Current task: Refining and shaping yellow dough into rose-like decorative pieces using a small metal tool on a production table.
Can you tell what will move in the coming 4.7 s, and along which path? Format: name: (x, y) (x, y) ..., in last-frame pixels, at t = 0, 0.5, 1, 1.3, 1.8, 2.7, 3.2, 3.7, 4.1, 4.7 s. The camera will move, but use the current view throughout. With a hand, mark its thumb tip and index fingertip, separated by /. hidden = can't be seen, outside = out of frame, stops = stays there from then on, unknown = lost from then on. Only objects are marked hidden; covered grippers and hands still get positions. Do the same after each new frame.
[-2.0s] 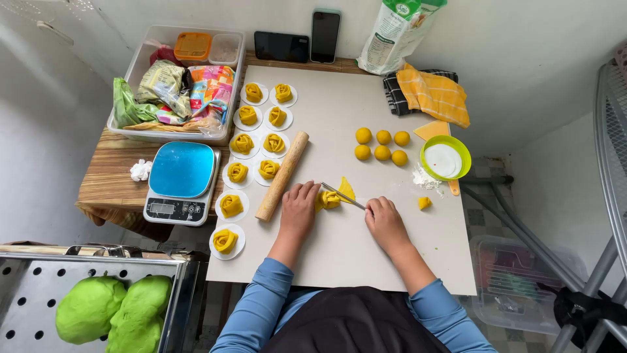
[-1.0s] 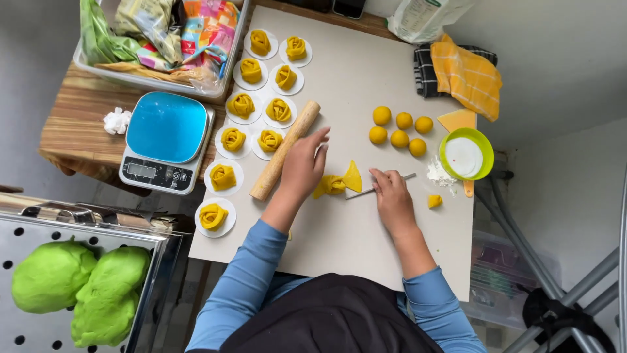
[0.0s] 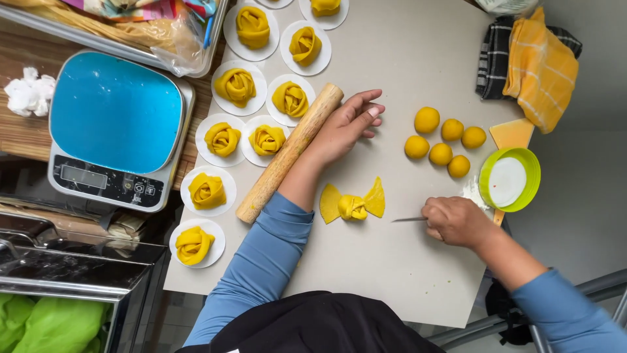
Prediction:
thin metal shaping stick: (423, 219) (392, 166) (384, 163) (387, 164) (384, 169) (374, 170) (374, 170) (377, 169) (379, 167) (380, 177)
right hand: (425, 216)/(434, 219) (372, 178)/(376, 176) (365, 177)/(364, 178) (367, 179)/(364, 180) (362, 184)/(360, 184) (352, 188)/(351, 189) (352, 186)/(351, 188) (354, 184)/(353, 185) (356, 182)/(356, 183) (356, 193)/(355, 193)

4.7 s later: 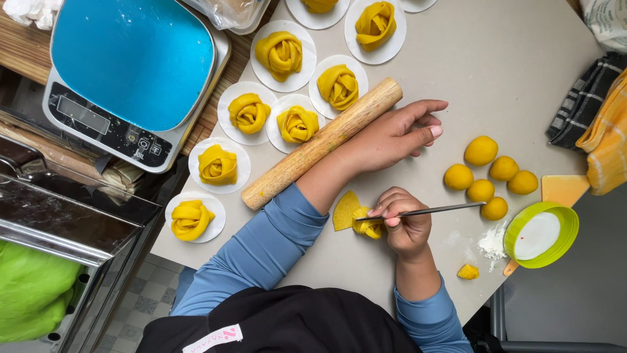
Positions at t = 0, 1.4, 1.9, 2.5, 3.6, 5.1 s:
thin metal shaping stick: (420, 212) (400, 203) (395, 205) (419, 207) (455, 246) (459, 240)
right hand: (389, 221)/(385, 217) (373, 217)/(371, 214) (371, 220)/(368, 218) (385, 219)/(382, 213) (433, 236)/(436, 238) (440, 235)/(435, 236)

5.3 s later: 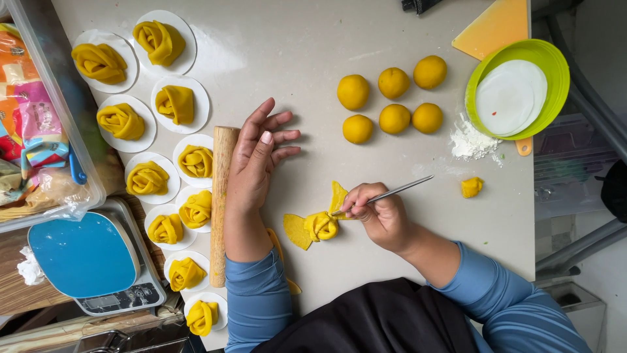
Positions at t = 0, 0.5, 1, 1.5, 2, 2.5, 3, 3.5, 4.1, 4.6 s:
thin metal shaping stick: (383, 196) (386, 193) (403, 191) (392, 188) (390, 185) (391, 185) (388, 187) (387, 186) (391, 181) (387, 185)
right hand: (353, 207)/(358, 206) (390, 205)/(371, 205) (396, 195)/(379, 200) (387, 192)/(373, 202) (384, 188)/(371, 200) (385, 189)/(371, 201) (382, 191)/(369, 203) (381, 189)/(369, 203) (386, 186)/(372, 201) (381, 188)/(369, 203)

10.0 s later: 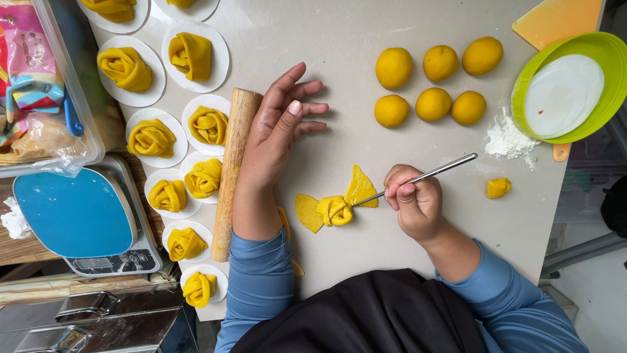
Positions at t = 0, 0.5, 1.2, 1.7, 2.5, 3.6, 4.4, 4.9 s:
thin metal shaping stick: (414, 180) (414, 181) (428, 175) (415, 160) (424, 138) (414, 239) (401, 237) (408, 243)
left hand: (299, 105)/(301, 69) (299, 105)/(301, 69) (300, 105)/(302, 69) (335, 145)/(334, 110) (324, 124)/(326, 125) (314, 127)/(310, 126) (308, 121)/(310, 123) (306, 121)/(304, 125)
right hand: (405, 186)/(389, 196) (405, 187)/(388, 196) (426, 179)/(406, 189) (412, 163)/(400, 156) (415, 142)/(404, 136) (375, 226)/(393, 227) (365, 226)/(376, 229) (365, 228)/(375, 230)

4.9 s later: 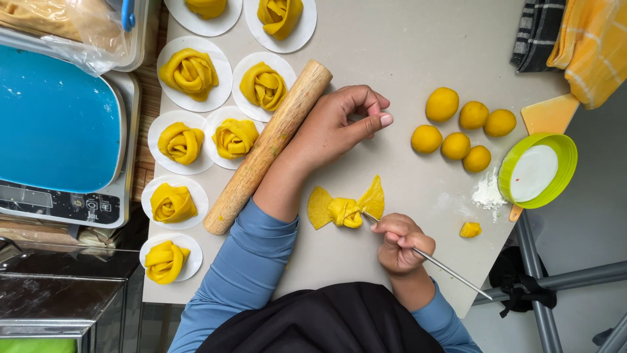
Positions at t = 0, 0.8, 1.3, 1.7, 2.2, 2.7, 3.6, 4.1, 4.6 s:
thin metal shaping stick: (427, 256) (433, 226) (437, 214) (438, 207) (434, 209) (443, 214) (425, 196) (449, 224) (438, 251)
left hand: (388, 119)/(379, 122) (391, 124)/(381, 124) (393, 115)/(382, 118) (397, 114)/(385, 118) (398, 114)/(386, 117) (400, 115)/(387, 119) (395, 126)/(385, 134) (368, 184)/(353, 188) (339, 291)/(334, 292)
right hand: (388, 234)/(395, 238) (404, 219)/(413, 221) (406, 209)/(412, 211) (406, 204)/(410, 208) (404, 205)/(406, 209) (412, 212)/(414, 214) (419, 218)/(418, 195) (442, 236)/(437, 228) (423, 242)/(426, 235)

